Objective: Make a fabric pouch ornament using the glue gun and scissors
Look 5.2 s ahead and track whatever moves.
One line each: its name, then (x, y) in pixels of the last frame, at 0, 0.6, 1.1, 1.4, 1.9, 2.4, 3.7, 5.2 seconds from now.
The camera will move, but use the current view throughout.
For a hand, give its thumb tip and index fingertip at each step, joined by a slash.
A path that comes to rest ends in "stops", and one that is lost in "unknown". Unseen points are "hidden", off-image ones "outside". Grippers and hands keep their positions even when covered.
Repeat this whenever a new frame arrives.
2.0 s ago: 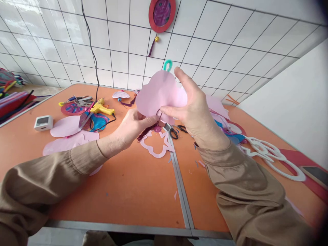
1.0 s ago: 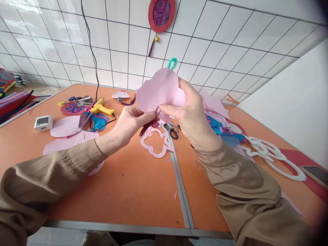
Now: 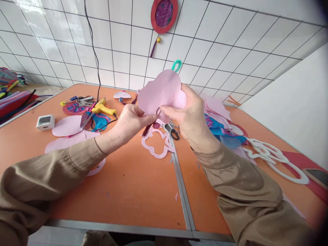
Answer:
pink cloud-shaped cutout with green loop: (161, 94) (159, 93) (160, 90) (160, 93) (160, 95) (160, 96) (158, 95) (154, 100)
maroon tassel with pink bell: (149, 128) (150, 128) (150, 129) (151, 131) (149, 133) (145, 135) (149, 131) (149, 134)
left hand: (168, 117)/(156, 121) (160, 116)/(155, 123) (164, 116)/(157, 123) (167, 117)/(159, 122) (169, 122)/(160, 124) (161, 122)/(158, 125) (162, 114)/(157, 127) (161, 120)/(158, 132)
right hand: (160, 106)/(165, 88) (162, 104)/(165, 100) (171, 101)/(175, 70) (158, 109)/(163, 88) (153, 110)/(161, 96) (153, 108)/(163, 99) (162, 100)/(168, 88) (155, 110)/(160, 120)

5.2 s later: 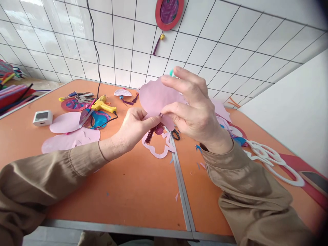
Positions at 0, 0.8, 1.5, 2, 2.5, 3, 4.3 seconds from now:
pink cloud-shaped cutout with green loop: (159, 98) (158, 101) (161, 96) (157, 86) (164, 92) (168, 91) (170, 94)
maroon tassel with pink bell: (152, 133) (158, 131) (153, 130) (149, 125) (155, 127) (157, 125) (159, 126)
left hand: (165, 119)/(161, 131) (160, 125)/(161, 132) (162, 118)/(160, 129) (157, 111)/(156, 120) (164, 116)/(158, 127) (157, 121)/(155, 130) (166, 124)/(159, 131)
right hand: (159, 108)/(164, 119) (168, 111)/(164, 118) (198, 74)/(183, 73) (171, 101)/(159, 104) (154, 110)/(161, 111) (159, 105)/(162, 108) (162, 108)/(168, 105)

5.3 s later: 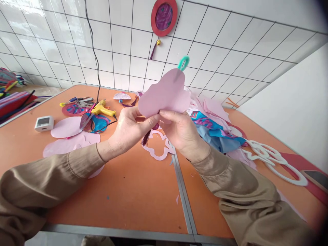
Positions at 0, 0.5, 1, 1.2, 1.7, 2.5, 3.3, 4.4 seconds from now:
pink cloud-shaped cutout with green loop: (165, 95) (163, 96) (165, 95) (166, 94) (161, 97) (162, 99) (158, 101) (156, 103)
maroon tassel with pink bell: (149, 134) (151, 130) (158, 136) (151, 136) (149, 132) (150, 133) (151, 135) (149, 137)
left hand: (166, 116)/(156, 123) (169, 117)/(151, 127) (175, 123)/(156, 128) (173, 122)/(149, 128) (156, 121)/(150, 126) (155, 122)/(152, 128) (155, 124)/(152, 127) (156, 122)/(150, 125)
right hand: (158, 110)/(167, 109) (157, 111)/(161, 115) (158, 108)/(162, 109) (159, 107)/(165, 107) (156, 109)/(161, 112) (153, 113)/(160, 117) (153, 112)/(158, 114) (153, 113)/(158, 114)

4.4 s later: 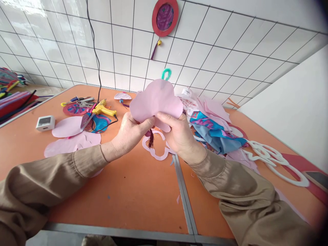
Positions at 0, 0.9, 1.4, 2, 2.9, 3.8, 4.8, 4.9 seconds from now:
pink cloud-shaped cutout with green loop: (157, 103) (157, 101) (168, 97) (172, 96) (179, 92) (152, 106) (162, 99) (162, 100)
maroon tassel with pink bell: (150, 137) (149, 133) (164, 134) (156, 139) (168, 136) (152, 139) (153, 129) (155, 131)
left hand: (156, 122)/(151, 125) (151, 118)/(147, 129) (145, 97)/(146, 116) (150, 95)/(142, 110) (154, 115)/(142, 122) (132, 79)/(141, 104) (161, 121)/(153, 122) (162, 125)/(154, 127)
right hand: (154, 113)/(159, 114) (155, 109)/(157, 111) (167, 103)/(168, 102) (169, 103)/(168, 107) (175, 98)/(173, 101) (155, 110)/(156, 107) (154, 113)/(159, 106) (153, 114)/(158, 111)

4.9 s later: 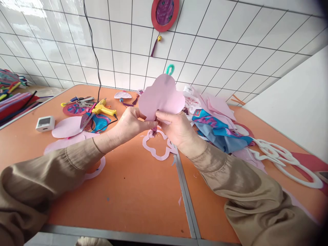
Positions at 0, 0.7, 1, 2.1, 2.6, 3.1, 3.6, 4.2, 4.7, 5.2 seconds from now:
pink cloud-shaped cutout with green loop: (162, 98) (158, 98) (151, 95) (139, 138) (141, 141) stops
maroon tassel with pink bell: (154, 131) (154, 130) (148, 126) (133, 171) stops
left hand: (162, 125)/(154, 127) (165, 120)/(153, 122) (154, 112)/(150, 116) (135, 123)/(130, 137) (131, 133)/(125, 139) (138, 136)/(127, 143) (137, 136)/(127, 144) (137, 139)/(130, 148) stops
right hand: (152, 113)/(157, 110) (152, 110)/(156, 115) (158, 105)/(160, 111) (148, 136)/(152, 138) (154, 131)/(151, 128) (155, 128)/(157, 137) (152, 130)/(157, 137) (148, 136)/(153, 141) (144, 137)/(148, 141) (144, 136)/(149, 140)

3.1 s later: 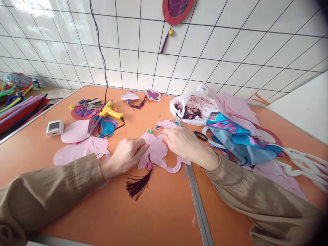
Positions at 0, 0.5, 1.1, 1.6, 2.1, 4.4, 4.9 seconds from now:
pink flower ornament with purple center: (153, 96) (153, 96) (153, 96) (153, 96) (153, 96) (155, 84) (157, 87)
left hand: (146, 144)/(135, 152) (146, 144)/(136, 153) (146, 148)/(139, 156) (146, 148)/(138, 155) (147, 149)/(139, 158) (150, 153)/(141, 160) (151, 153)/(141, 160)
right hand: (165, 134)/(167, 143) (162, 137)/(167, 144) (157, 143)/(163, 149) (153, 145)/(158, 150) (153, 143)/(159, 147) (158, 82)/(158, 83) (161, 81)/(161, 83)

